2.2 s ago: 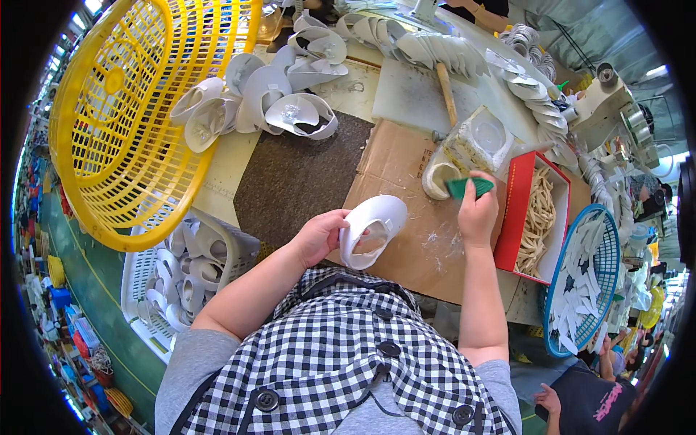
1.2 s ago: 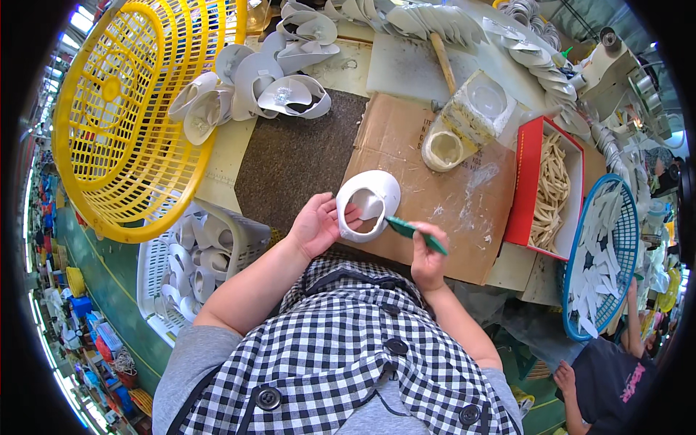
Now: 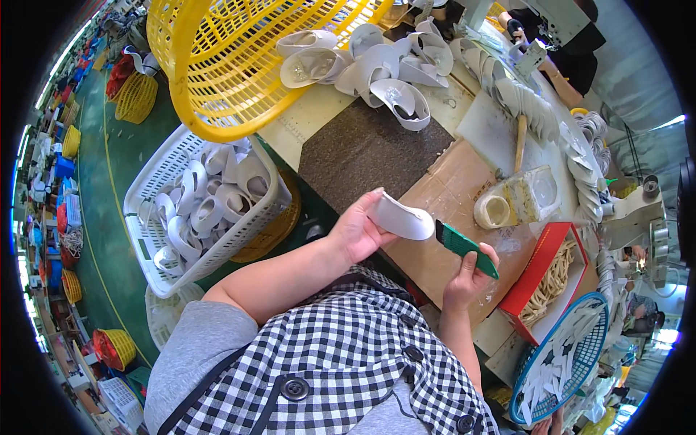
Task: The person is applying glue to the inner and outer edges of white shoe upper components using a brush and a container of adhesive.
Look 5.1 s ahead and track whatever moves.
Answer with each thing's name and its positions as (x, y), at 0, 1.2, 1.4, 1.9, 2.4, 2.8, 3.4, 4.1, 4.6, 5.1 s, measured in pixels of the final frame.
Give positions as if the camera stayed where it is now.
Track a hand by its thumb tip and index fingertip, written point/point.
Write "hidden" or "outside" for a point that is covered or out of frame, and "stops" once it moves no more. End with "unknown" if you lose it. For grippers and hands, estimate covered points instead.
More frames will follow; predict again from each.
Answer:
green glue brush: (465, 248) (378, 194) (363, 190) (414, 128) (400, 193) (421, 192) (470, 203) (509, 212) (481, 232) (443, 242)
white shoe upper: (401, 219) (218, 185) (199, 181) (198, 192) stops
white shoe upper: (400, 103) (400, 103) (400, 103) (404, 99) (373, 139) (389, 186) (384, 206) (409, 206) (432, 210) (434, 214)
left hand: (380, 192)/(393, 198) (208, 186)/(221, 182) (202, 190)/(213, 198) (200, 199)/(197, 210) (339, 146)/(359, 158) (379, 189)/(378, 176) (383, 198)/(384, 194) (402, 191)/(402, 186) (435, 194)/(437, 186) (429, 207)/(436, 199)
right hand: (467, 253)/(476, 245) (382, 194)/(380, 186) (367, 188)/(364, 177) (417, 133)/(419, 125) (405, 165)/(400, 155) (399, 188)/(440, 168) (451, 238)/(459, 233) (511, 209)/(519, 206) (484, 228)/(491, 225) (447, 239)/(453, 234)

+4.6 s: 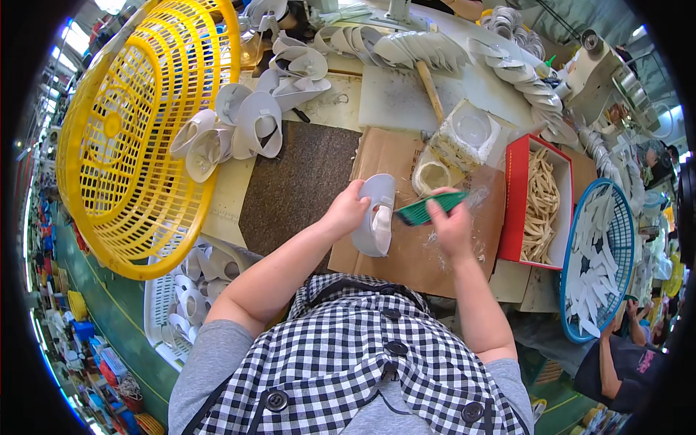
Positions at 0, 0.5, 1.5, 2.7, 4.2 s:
green glue brush: (431, 208) (400, 238) (397, 224) (368, 243) (403, 211)
white shoe upper: (374, 214) (375, 219) (355, 209) (353, 233) (358, 231)
left hand: (368, 199)/(368, 188) (367, 215)/(372, 202) (334, 229)/(326, 230) (334, 235)/(340, 234) (345, 233)/(356, 224)
right hand: (431, 203)/(437, 195) (401, 234)/(405, 225) (399, 218)/(403, 211) (377, 234)/(361, 229) (413, 196)/(415, 189)

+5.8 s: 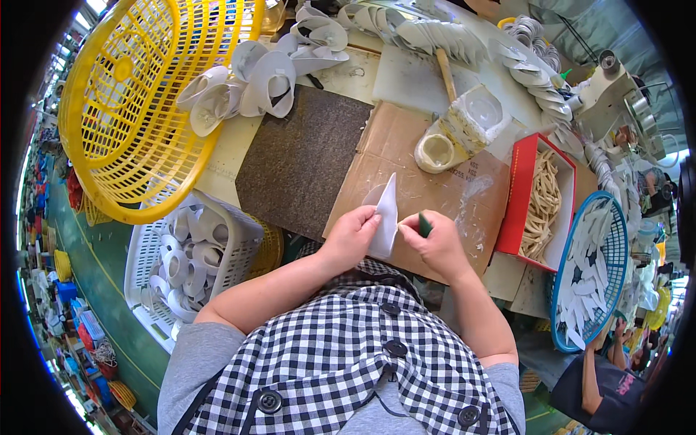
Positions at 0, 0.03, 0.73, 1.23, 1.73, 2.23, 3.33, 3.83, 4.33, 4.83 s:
green glue brush: (424, 226) (425, 228) (390, 239) (416, 227) (434, 268) (447, 249) (483, 267) (496, 256) (471, 257) (427, 259)
white shoe upper: (383, 219) (381, 219) (372, 228) (383, 229) (380, 220) (385, 224) (371, 206) (376, 213) (387, 211) (384, 210)
dark thread snips: hidden hidden hidden hidden hidden hidden hidden (500, 257) (446, 245) (416, 234)
left hand: (381, 219)/(386, 220) (379, 218)/(386, 219) (366, 229)/(374, 229) (377, 226)/(385, 227) (369, 210)/(379, 209) (387, 223)/(386, 216) (378, 213)/(374, 204) (374, 212)/(376, 210) (389, 219)/(384, 212) (390, 217)/(383, 212)
right hand: (405, 233)/(407, 227) (404, 233)/(406, 228) (392, 243)/(388, 235) (419, 231)/(418, 219) (438, 265)/(440, 256) (443, 250)/(446, 251) (478, 270)/(480, 263) (490, 257)/(494, 261) (445, 260)/(454, 238) (413, 254)/(423, 224)

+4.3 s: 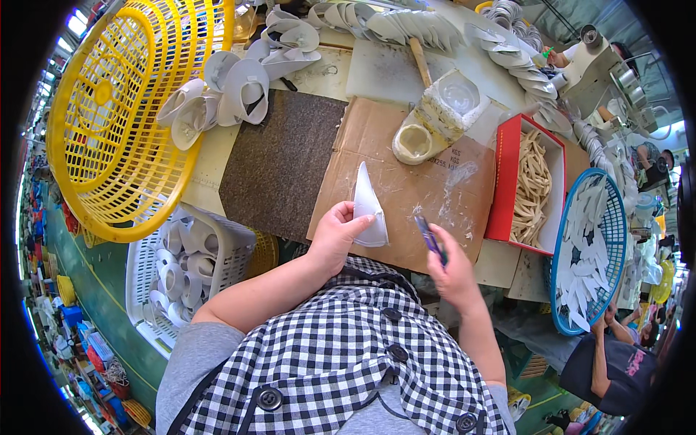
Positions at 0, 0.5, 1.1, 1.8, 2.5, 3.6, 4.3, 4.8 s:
green glue brush: (462, 248) (411, 253) (422, 242) (408, 248) (401, 245) hidden (396, 252) (414, 224)
dark thread snips: (430, 238) (397, 229) (394, 219) (393, 220) (389, 216) (483, 256) stops
left hand: (371, 215)/(366, 209) (371, 214)/(364, 209) (369, 213)/(366, 206) (370, 208)/(364, 202) (373, 214)/(367, 208) (368, 218)/(367, 208) (358, 221)/(374, 220) (354, 226)/(365, 222)
right hand: (432, 253)/(440, 230) (397, 250)/(404, 218) (400, 236)/(400, 216) (395, 243)/(402, 212) (395, 238)/(399, 209) (480, 260)/(489, 251) (395, 243)/(392, 235) (398, 222)/(401, 219)

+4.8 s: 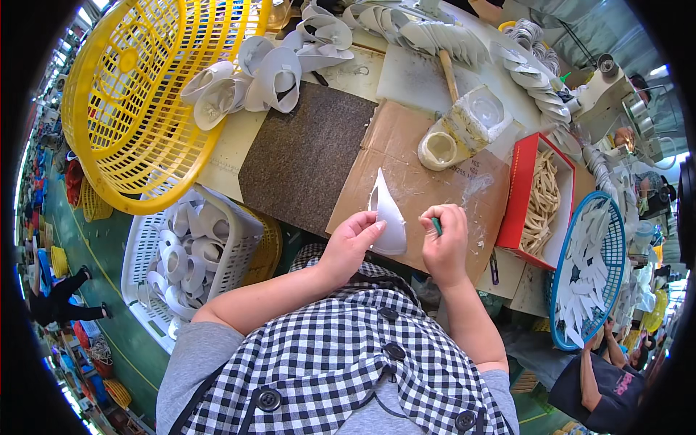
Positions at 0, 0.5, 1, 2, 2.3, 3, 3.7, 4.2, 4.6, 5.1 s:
green glue brush: (436, 225) (414, 237) (446, 245) (403, 172) (426, 180) (445, 162) (401, 219) (400, 217) (435, 211) (351, 176)
white shoe upper: (385, 214) (386, 204) (394, 192) (365, 197) (352, 193) (348, 184) (365, 178) (344, 179) (327, 195) (229, 257)
left hand: (379, 222)/(388, 219) (380, 219)/(387, 213) (364, 212)/(374, 202) (351, 207)/(358, 194) (339, 203)/(348, 190) (335, 195)/(346, 186) (332, 188)/(354, 175) (301, 162)/(339, 156) (285, 185)/(316, 172) (284, 212)/(293, 203)
right hand: (421, 222)/(424, 219) (406, 237)/(410, 232) (455, 243)/(456, 228) (401, 177)/(404, 163) (427, 178)/(429, 169) (445, 153)/(445, 148) (411, 214)/(413, 208) (402, 219)/(404, 212) (433, 214)/(437, 205) (354, 175)/(351, 168)

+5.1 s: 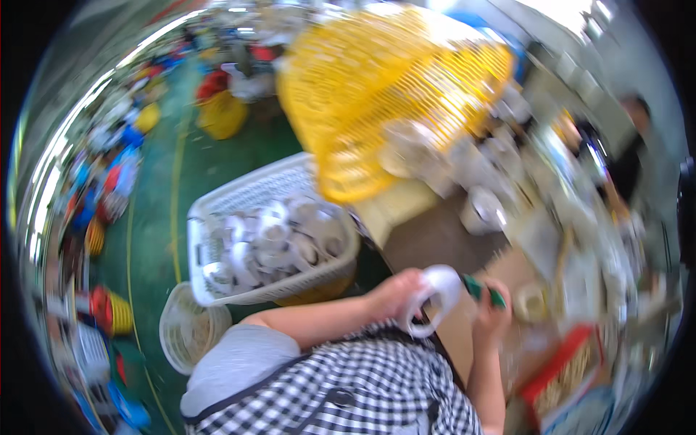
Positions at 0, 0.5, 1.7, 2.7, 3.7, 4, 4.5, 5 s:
green glue brush: (483, 290) (420, 270) (424, 281) (472, 250) (430, 268) (412, 268) (405, 287) (391, 288)
white shoe upper: (430, 299) (295, 265) (234, 234) (227, 233) stops
white shoe upper: (483, 211) (483, 211) (483, 211) (445, 246) (418, 235) (407, 244) (405, 260) (405, 261)
left hand: (426, 283)/(430, 280) (299, 264)/(294, 264) (225, 230)/(215, 230) (391, 251)/(406, 241) (397, 259)/(391, 224) (385, 253)/(378, 224) (377, 230)/(379, 222) (377, 235)/(388, 242)
right hand: (485, 291)/(487, 286) (422, 264)/(424, 260) (431, 271)/(433, 268) (479, 243)/(480, 234) (412, 263)/(416, 254) (393, 263)/(401, 247) (389, 285)/(393, 269) (383, 281)/(390, 265)

